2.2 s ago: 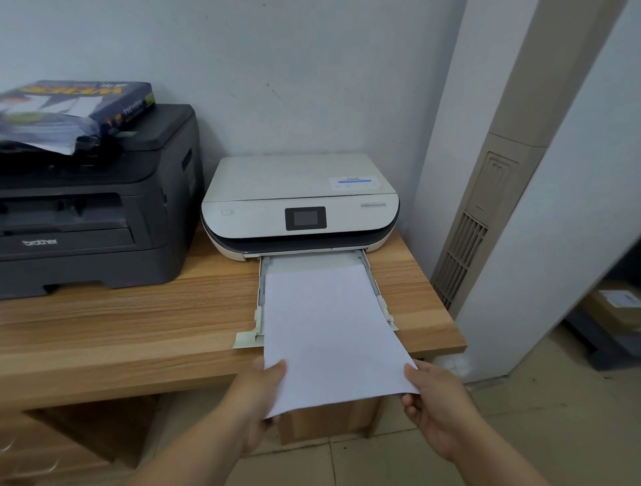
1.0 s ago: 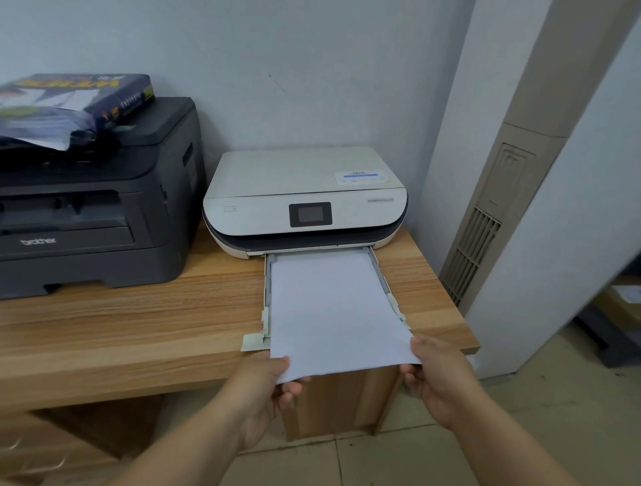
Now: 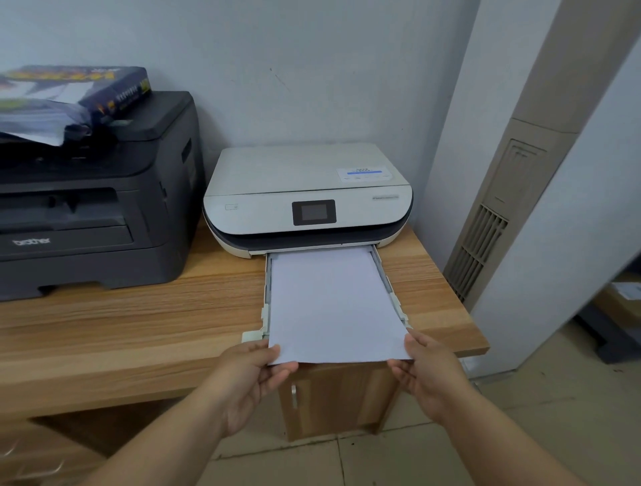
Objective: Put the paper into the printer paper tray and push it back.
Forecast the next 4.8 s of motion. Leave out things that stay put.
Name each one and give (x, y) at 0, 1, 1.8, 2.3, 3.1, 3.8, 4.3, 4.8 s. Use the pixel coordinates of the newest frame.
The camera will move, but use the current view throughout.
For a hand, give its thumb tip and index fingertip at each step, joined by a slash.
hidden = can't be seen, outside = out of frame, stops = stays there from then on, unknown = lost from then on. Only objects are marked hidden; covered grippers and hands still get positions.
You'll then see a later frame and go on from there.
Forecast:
white paper sheets: (330, 304) (331, 287) (331, 281) stops
left hand: (281, 348)/(290, 345) (289, 323)/(283, 303) (288, 320)/(269, 280) (284, 319)/(266, 279) (286, 316)/(269, 278) (260, 283)/(265, 286) (260, 281)/(273, 286) (262, 281)/(274, 287)
right hand: (402, 334)/(396, 326) (376, 316)/(384, 287) (378, 306)/(382, 280) (379, 308)/(383, 272) (378, 308)/(385, 273) (391, 274)/(385, 289) (399, 280)/(385, 284) (399, 273)/(385, 275)

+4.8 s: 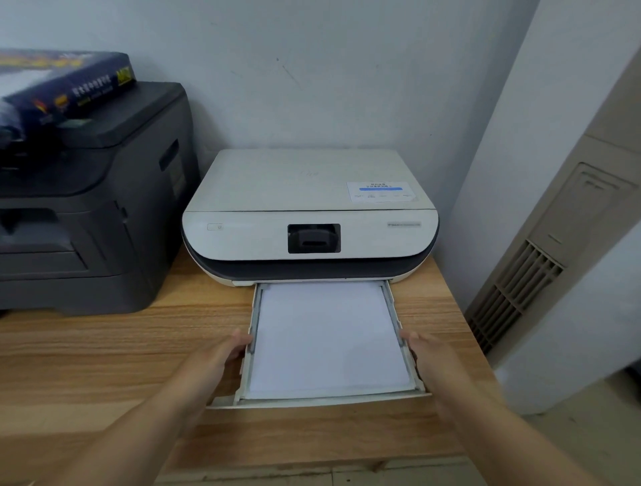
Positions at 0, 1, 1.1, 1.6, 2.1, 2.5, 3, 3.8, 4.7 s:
left hand: (239, 328)/(255, 332) (263, 310)/(261, 289) (262, 310)/(254, 304) (258, 309)/(259, 289) (257, 298)/(263, 292) (256, 311)/(257, 293) (253, 304)/(259, 295) (245, 317)/(251, 311) (239, 332)/(250, 328)
right hand: (414, 330)/(396, 327) (386, 310)/(390, 306) (383, 308)/(396, 303) (398, 312)/(390, 306) (405, 316)/(392, 319) (394, 314)/(392, 317) (400, 325)/(403, 329) (395, 327)/(390, 340) (404, 346)/(389, 353)

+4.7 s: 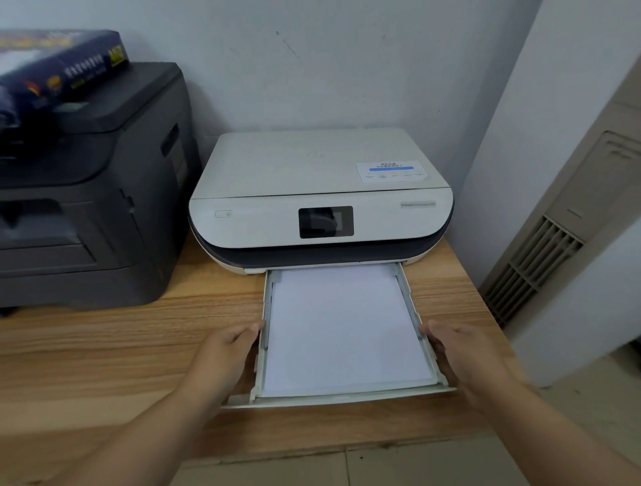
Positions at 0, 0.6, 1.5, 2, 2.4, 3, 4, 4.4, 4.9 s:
white paper sheets: (343, 328) (343, 328) (343, 328) (343, 328) (343, 328) (343, 328) (342, 312) (339, 292) (335, 272)
white printer paper tray: (344, 341) (344, 341) (344, 341) (344, 341) (344, 342) (344, 342) (343, 323) (341, 300) (336, 276)
left hand: (257, 321)/(266, 316) (255, 328)/(267, 326) (276, 375)/(274, 331) (262, 415)/(243, 323) (290, 383)/(269, 297) (286, 378)/(265, 311) (270, 378)/(210, 284) (278, 333)/(227, 257) (282, 288)/(240, 216)
right hand: (424, 327)/(409, 335) (429, 328)/(411, 337) (429, 364)/(434, 324) (424, 378)/(432, 310) (412, 378)/(407, 301) (412, 371)/(416, 309) (413, 357)/(465, 277) (403, 324)/(448, 238) (385, 281)/(412, 201)

